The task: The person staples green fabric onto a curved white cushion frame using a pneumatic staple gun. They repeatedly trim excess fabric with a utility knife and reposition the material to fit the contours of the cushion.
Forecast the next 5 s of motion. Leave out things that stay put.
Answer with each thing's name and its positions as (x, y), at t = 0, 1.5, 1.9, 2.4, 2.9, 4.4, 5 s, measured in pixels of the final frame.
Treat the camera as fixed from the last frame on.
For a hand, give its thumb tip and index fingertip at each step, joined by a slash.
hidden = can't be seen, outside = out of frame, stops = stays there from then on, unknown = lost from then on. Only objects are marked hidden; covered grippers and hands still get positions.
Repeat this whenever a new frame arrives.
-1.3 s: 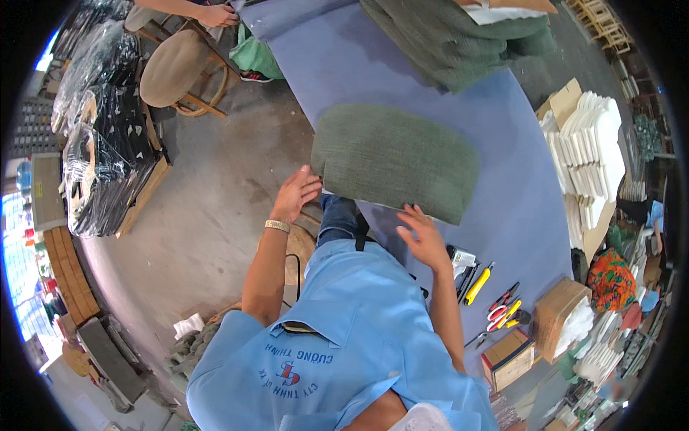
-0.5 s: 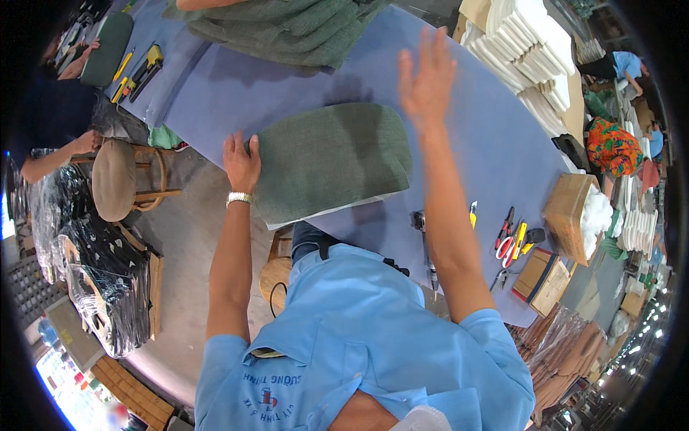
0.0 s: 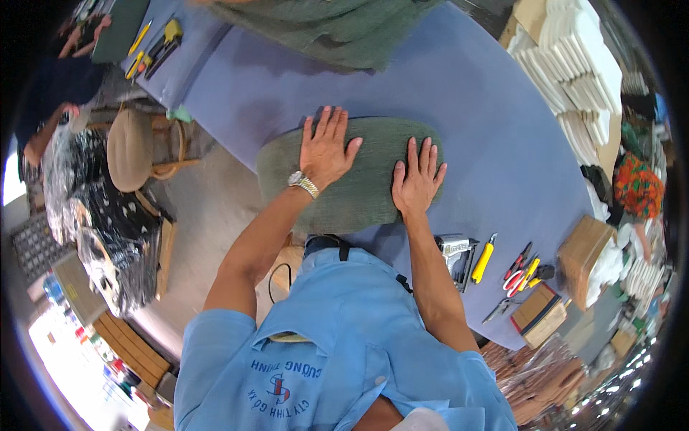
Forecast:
green fabric-covered cushion: (355, 175) (385, 187) (398, 186) (395, 192) (386, 188) (394, 182) (389, 155)
left hand: (357, 141)/(342, 112) (335, 186)/(349, 164) (331, 196)/(353, 196) (341, 200)/(360, 200) (341, 222)/(318, 194) (341, 231)/(329, 204) (323, 216)/(314, 190)
right hand: (401, 160)/(414, 138) (473, 227)/(456, 227) (407, 217)/(385, 240) (381, 235)/(382, 259) (359, 208)/(367, 232) (345, 218)/(355, 241) (326, 210)/(332, 221)

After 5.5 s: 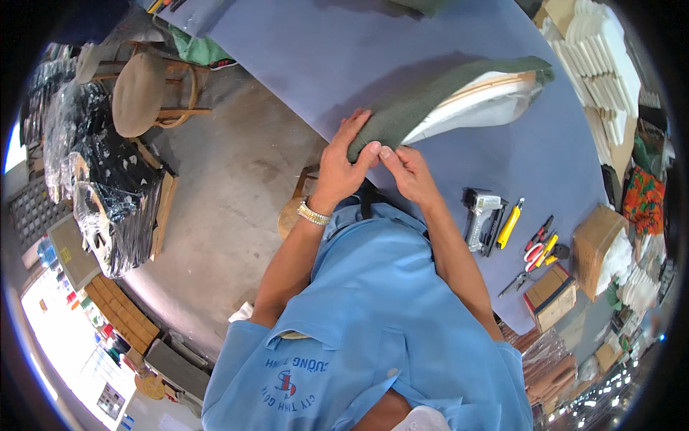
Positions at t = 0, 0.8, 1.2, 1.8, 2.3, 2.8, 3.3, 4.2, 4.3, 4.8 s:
green fabric-covered cushion: (447, 102) (442, 108) (443, 105) (444, 108) (442, 106) (446, 103) (451, 100) (454, 115) (451, 117) (439, 187)
silver pneumatic staple gun: (481, 218) (486, 210) (437, 184) (425, 183) (422, 185) (413, 187) (417, 184) (505, 221) stops
left hand: (376, 144)/(364, 112) (391, 151)/(372, 111) (390, 152)/(373, 111) (385, 158)/(374, 113) (381, 164)/(373, 114) (375, 165)/(373, 111) (373, 157)/(373, 106) (377, 174)/(384, 131) (367, 172)/(373, 129) (375, 233)/(392, 168)
right hand: (379, 153)/(372, 161) (477, 214)/(493, 202) (422, 209)/(429, 192) (411, 204)/(418, 185) (407, 208)/(411, 184) (399, 209)/(401, 180) (408, 201)/(416, 181) (536, 107)/(530, 114) (538, 116)/(527, 123) (488, 198)/(487, 203)

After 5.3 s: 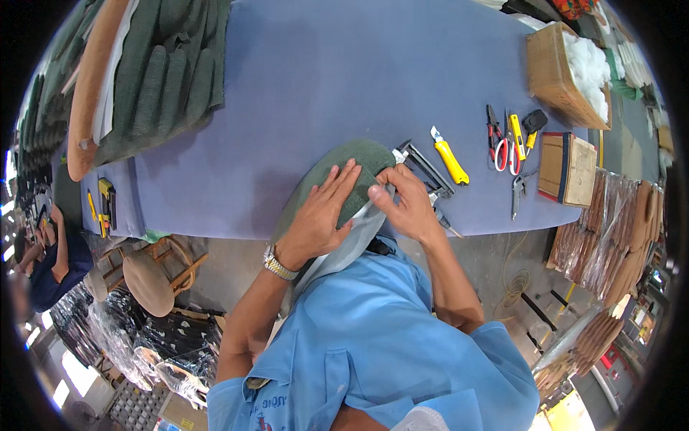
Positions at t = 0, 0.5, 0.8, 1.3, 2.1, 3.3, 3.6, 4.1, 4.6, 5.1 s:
green fabric-covered cushion: (328, 210) (326, 206) (327, 201) (335, 202) (330, 205) (313, 207) (325, 205) (321, 199) (321, 197) (318, 191)
silver pneumatic staple gun: (424, 178) (424, 178) (424, 178) (424, 178) (424, 178) (414, 166) (438, 203) (406, 208) stops
left hand: (349, 224)/(357, 167) (342, 231)/(366, 178) (338, 226)/(366, 180) (333, 213)/(359, 181) (368, 184)/(358, 143) (383, 180)/(364, 141) (373, 185)/(358, 144) (358, 193)/(356, 144) (361, 195)/(359, 144) (358, 199)/(362, 142)
right hand: (371, 191)/(380, 189) (373, 192)/(382, 205) (369, 191)/(378, 204) (361, 187)/(369, 198) (373, 188)/(376, 196) (416, 184)/(425, 159) (421, 218)/(429, 179) (398, 228)/(401, 185) (396, 229)/(400, 189) (391, 223)/(395, 185)

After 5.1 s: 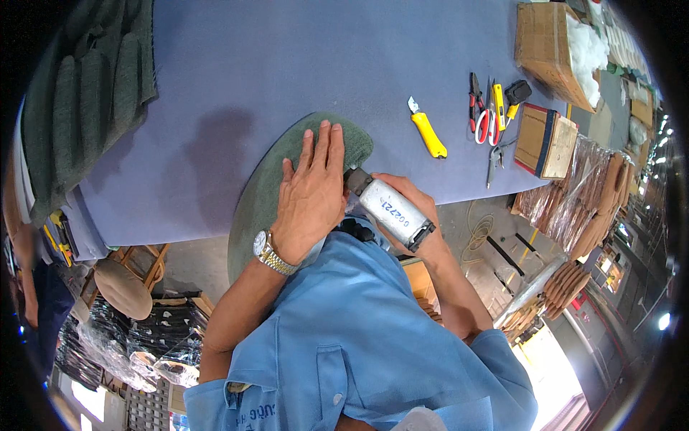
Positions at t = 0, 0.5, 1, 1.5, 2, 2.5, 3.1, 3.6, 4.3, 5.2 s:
green fabric-covered cushion: (285, 189) (292, 214) (291, 213) (290, 203) (291, 194) (289, 195) (287, 208) (295, 207) (291, 198) (287, 199)
silver pneumatic staple gun: (389, 209) (388, 204) (386, 205) (383, 207) (385, 206) (383, 219) (380, 211) (380, 215) (377, 222) (373, 231)
left hand: (331, 190)/(333, 125) (336, 170)/(334, 117) (332, 178)/(322, 129) (324, 182)/(310, 135) (327, 191)/(317, 137) (321, 192)/(317, 135) (310, 157)/(302, 116) (329, 199)/(314, 145) (321, 203)/(307, 150) (314, 202)/(309, 147)
right hand: (373, 218)/(374, 176) (371, 210)/(371, 171) (366, 208)/(370, 171) (363, 213)/(368, 173) (369, 219)/(369, 177) (366, 227)/(367, 185) (364, 218)/(364, 181) (361, 219)/(364, 182) (360, 230)/(359, 188) (357, 233)/(358, 195)

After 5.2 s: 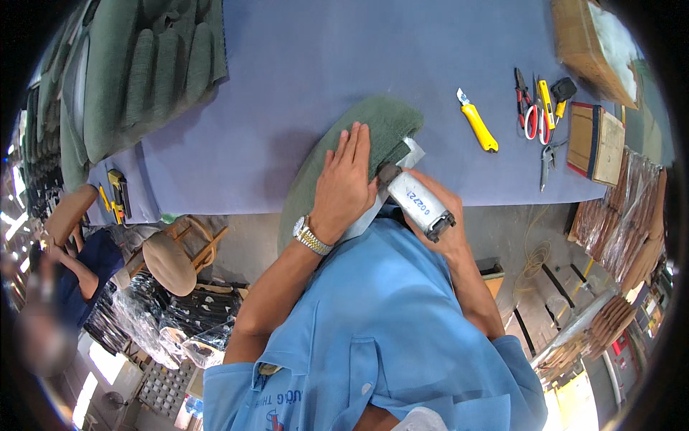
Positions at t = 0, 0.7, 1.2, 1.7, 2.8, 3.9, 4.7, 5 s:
green fabric-covered cushion: (339, 172) (347, 167) (356, 176) (353, 167) (357, 160) (351, 166) (350, 196) (362, 180)
silver pneumatic staple gun: (417, 201) (402, 202) (418, 166) (412, 158) (430, 187) (430, 195) (435, 188) (434, 185)
left hand: (365, 181)/(362, 125) (368, 175)/(363, 125) (377, 154)/(385, 111) (363, 146)/(359, 110) (382, 170)/(362, 123) (381, 174)/(366, 124) (379, 162)/(381, 117) (380, 165)/(369, 124)
right hand: (404, 210)/(406, 172) (391, 222)/(395, 175) (409, 182)/(413, 143) (403, 179)/(405, 143) (416, 200)/(419, 158) (414, 205)/(415, 166) (416, 207)/(417, 174) (417, 200)/(418, 169)

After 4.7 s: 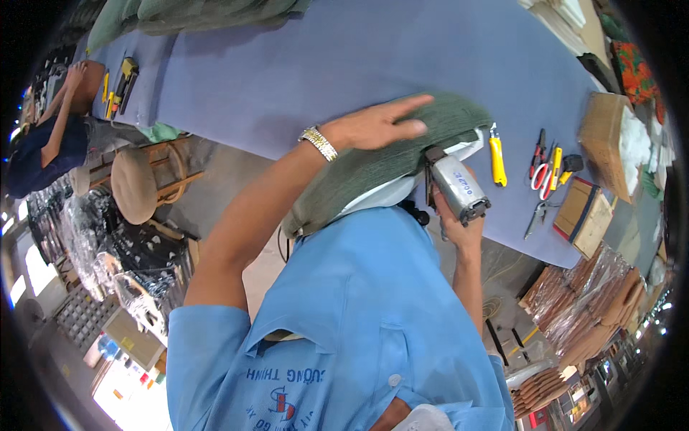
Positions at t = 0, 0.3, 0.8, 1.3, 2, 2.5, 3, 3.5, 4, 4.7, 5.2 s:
green fabric-covered cushion: (377, 162) (390, 154) (390, 140) (385, 139) (384, 141) (382, 138) (393, 147) (405, 145) (401, 137) stops
silver pneumatic staple gun: (455, 185) (455, 183) (445, 192) (444, 193) (437, 201) (444, 182) (463, 170) (464, 176) (454, 193) (448, 193) (444, 199)
left hand: (420, 141)/(433, 106) (416, 145)/(416, 110) (400, 163)/(403, 112) (399, 166)/(405, 115) (388, 165)/(405, 114) (396, 149)/(419, 106) (402, 105)/(402, 89) (417, 162)/(414, 111) (407, 167)/(401, 115) (407, 166)/(405, 117) (395, 164)/(404, 115)
right hand: (433, 195)/(443, 167) (435, 190)/(445, 164) (425, 198)/(439, 165) (426, 202)/(439, 166) (419, 212)/(431, 172) (425, 193)/(439, 158) (444, 181)/(455, 151) (443, 186)/(456, 154) (435, 199)/(445, 163) (430, 205)/(440, 165) (425, 211)/(435, 170)

